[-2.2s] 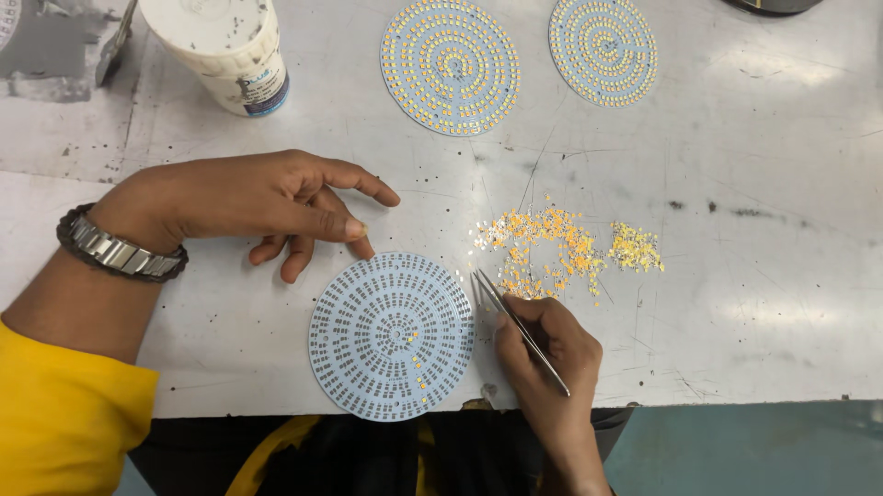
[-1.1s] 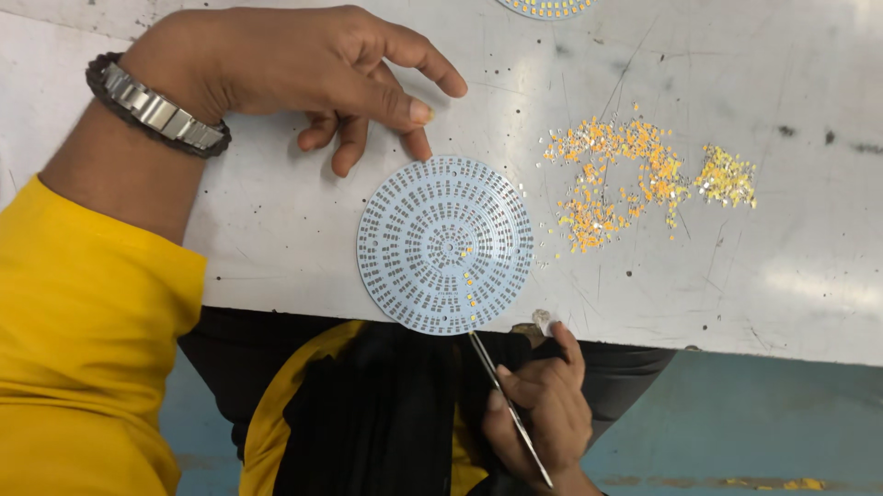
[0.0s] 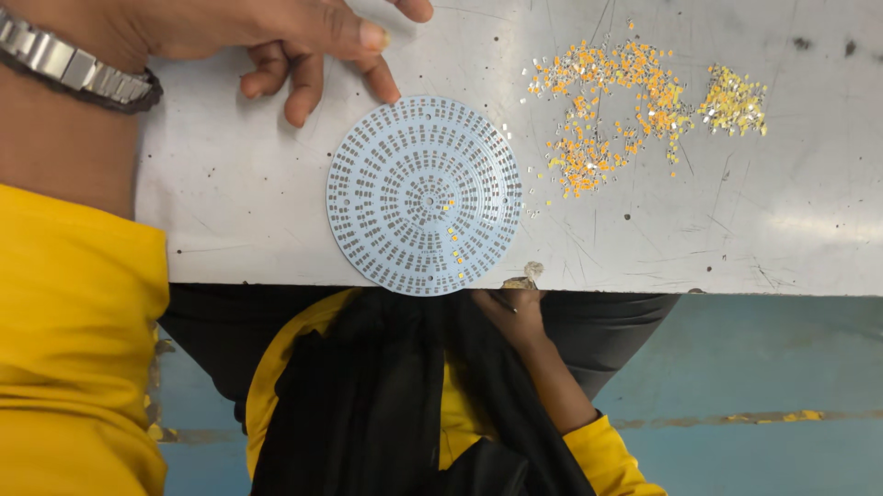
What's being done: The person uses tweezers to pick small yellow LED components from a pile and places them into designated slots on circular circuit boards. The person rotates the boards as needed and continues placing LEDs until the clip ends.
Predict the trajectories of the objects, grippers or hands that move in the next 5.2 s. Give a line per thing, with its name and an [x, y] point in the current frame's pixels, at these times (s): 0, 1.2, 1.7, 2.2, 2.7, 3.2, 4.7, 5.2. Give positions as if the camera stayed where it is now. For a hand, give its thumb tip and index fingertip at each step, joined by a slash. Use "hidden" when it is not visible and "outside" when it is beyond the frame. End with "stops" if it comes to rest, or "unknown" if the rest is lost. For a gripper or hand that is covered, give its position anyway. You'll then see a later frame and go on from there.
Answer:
metal tweezers: hidden [556, 388] [597, 325] [590, 316] [558, 348] [512, 368] hidden hidden
single yellow LED chip: hidden hidden [537, 241] [537, 241] [509, 267] [467, 293] hidden hidden
left hand: [372, 49]/[405, 13] [379, 72]/[413, 24] [389, 76]/[410, 32] [382, 76]/[409, 33] [381, 73]/[419, 27] [382, 72]/[428, 21] unknown
right hand: [475, 289]/[479, 274] [536, 366]/[551, 359] [577, 297]/[593, 293] [566, 289]/[586, 289] [537, 311]/[550, 312] [494, 346]/[507, 340] unknown

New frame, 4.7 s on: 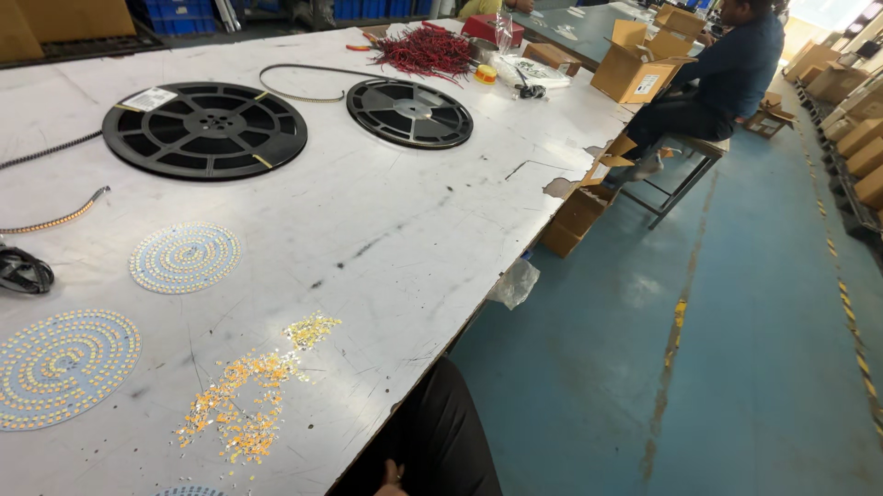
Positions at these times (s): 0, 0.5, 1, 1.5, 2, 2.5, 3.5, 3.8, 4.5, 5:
metal tweezers: hidden hidden outside outside [367, 412] [407, 343] [397, 370] [407, 361] [389, 368] [365, 355]
round circuit board with mostly empty slots: [190, 492] [190, 492] [190, 492] [190, 492] [190, 492] outside outside stops

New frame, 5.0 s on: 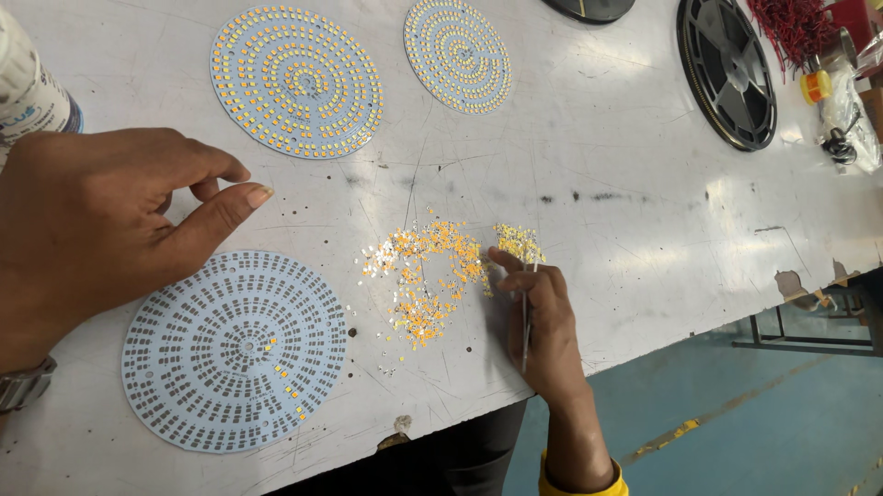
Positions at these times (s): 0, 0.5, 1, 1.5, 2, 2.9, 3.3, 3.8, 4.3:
metal tweezers: [527, 310] [548, 296] [539, 308] [579, 252] [536, 277] [600, 263] [561, 217] [557, 242] [536, 262]
small pile of pale yellow LED chips: [519, 244] [513, 244] [516, 239] [516, 248] [519, 265] [525, 296] stops
left hand: [255, 190]/[228, 179] [251, 187]/[228, 177] [249, 190]/[223, 178] [249, 185]/[230, 175] [247, 185]/[228, 172] [218, 193]/[200, 175] [183, 202]/[164, 184] [213, 183]/[196, 174] [229, 181]/[204, 176]
right hand: [520, 303]/[507, 286] [545, 290]/[534, 278] [537, 286]/[524, 278] [541, 231]/[549, 222] [516, 272]/[520, 264] [574, 258]/[571, 250] [540, 205]/[525, 205] [536, 239]/[524, 242] [521, 267]/[510, 258]

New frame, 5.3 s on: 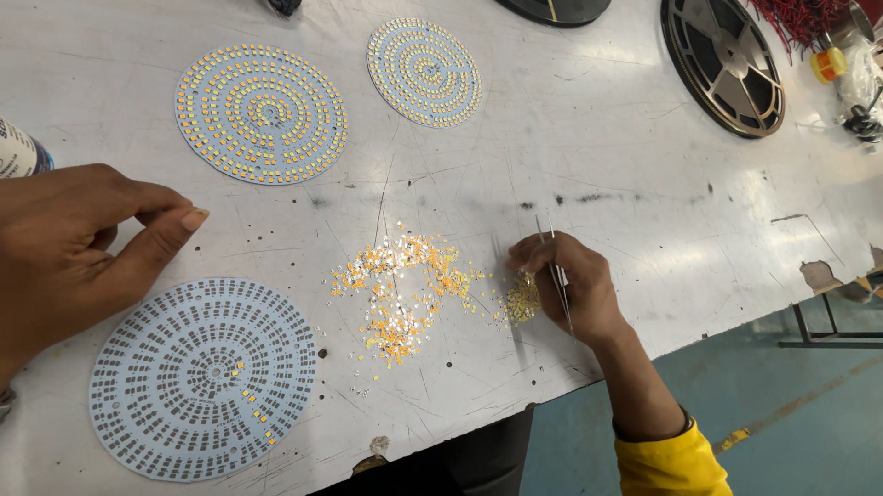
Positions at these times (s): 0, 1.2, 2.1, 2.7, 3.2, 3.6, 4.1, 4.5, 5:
metal tweezers: [557, 276] [543, 307] [550, 306] [540, 306] [535, 305] [524, 304] [553, 326] [532, 321] [537, 314]
small pile of pale yellow LED chips: [520, 302] [520, 302] [520, 302] [520, 302] [520, 302] [492, 300] [508, 303] stops
left hand: [198, 209]/[181, 201] [196, 222]/[182, 209] [202, 210]/[184, 203] [208, 205]/[186, 201] [210, 210]/[185, 210] [207, 210]/[185, 210] [209, 207]/[190, 204] [212, 214]/[194, 207] [215, 214]/[195, 209]
right hand: [535, 267]/[529, 269] [526, 294]/[525, 296] [531, 302]/[530, 303] [522, 297]/[520, 298] [517, 300]/[515, 301] [510, 296]/[506, 295] [539, 302]/[534, 308] [523, 305]/[512, 303] [527, 303]/[519, 294]

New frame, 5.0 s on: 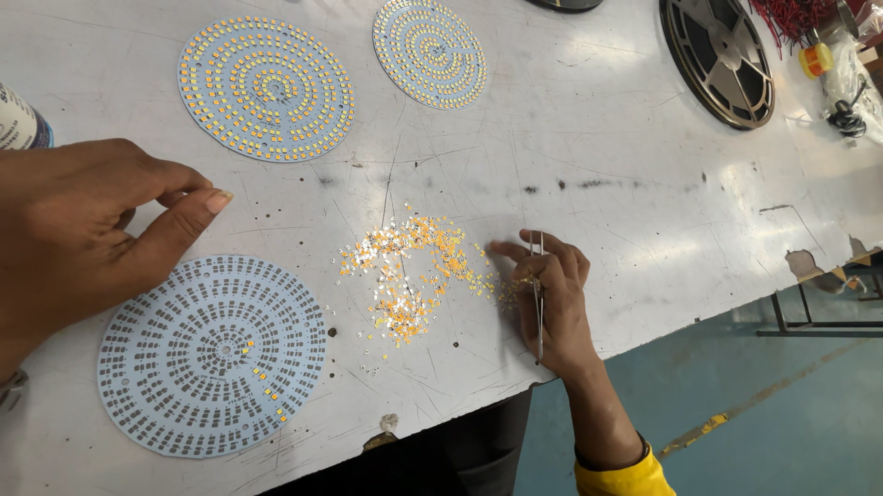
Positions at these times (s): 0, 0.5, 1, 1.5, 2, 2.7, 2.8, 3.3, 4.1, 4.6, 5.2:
metal tweezers: [538, 298] [547, 304] [548, 292] [534, 302] [521, 297] [526, 290] [546, 295] [539, 292] [535, 282] [532, 275] [547, 274]
small pile of pale yellow LED chips: [506, 291] [508, 289] [510, 285] [505, 285] [495, 282] [507, 283] [520, 281] [517, 283] [524, 279] [506, 282] [517, 279]
left hand: [221, 191]/[200, 185] [223, 194]/[204, 185] [227, 197]/[201, 198] [225, 196]/[194, 192] [228, 202]/[201, 195] [231, 201]/[200, 194] [231, 200]/[200, 194] [233, 200]/[200, 198] [234, 197]/[204, 195] [241, 197]/[207, 199] [246, 199]/[210, 204]
right hand: [528, 287]/[521, 277] [535, 291]/[530, 289] [525, 286]/[523, 269] [523, 291]/[517, 271] [509, 299]/[503, 273] [520, 295]/[513, 275] [532, 282]/[525, 265] [519, 292]/[513, 272] [503, 263]/[523, 266] [518, 261]/[523, 264] [533, 251]/[538, 259]

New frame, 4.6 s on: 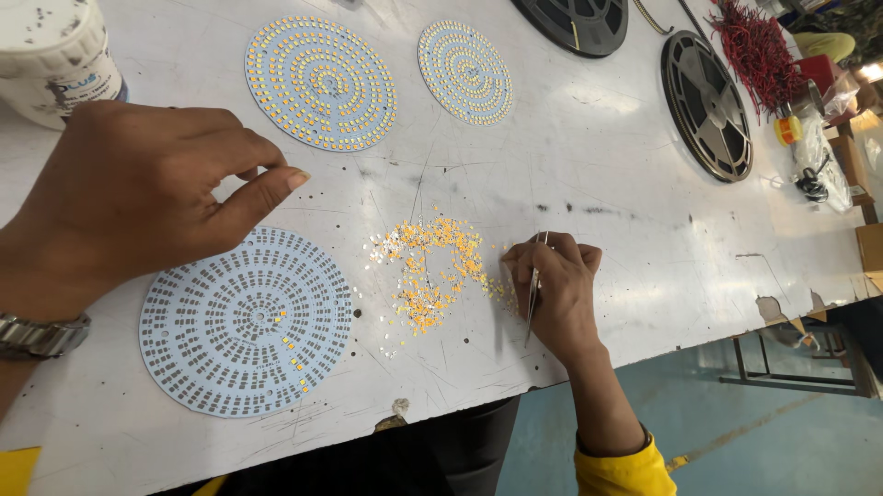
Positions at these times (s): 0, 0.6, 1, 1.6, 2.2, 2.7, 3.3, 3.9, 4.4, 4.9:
metal tweezers: [534, 289] [548, 289] [582, 309] [556, 347] [540, 352] [537, 347] [541, 347] [534, 345] [524, 346] [541, 349]
small pile of pale yellow LED chips: [509, 293] [519, 292] [526, 289] [528, 285] [532, 285] [535, 286] [522, 290] stops
right hand: [521, 275]/[528, 277] [536, 267]/[542, 274] [548, 284]/[567, 284] [534, 323]/[532, 317] [517, 335]/[518, 320] [513, 329]/[514, 311] [510, 327]/[522, 310] [509, 327]/[519, 310] [502, 342]/[507, 324] [523, 326]/[524, 313]

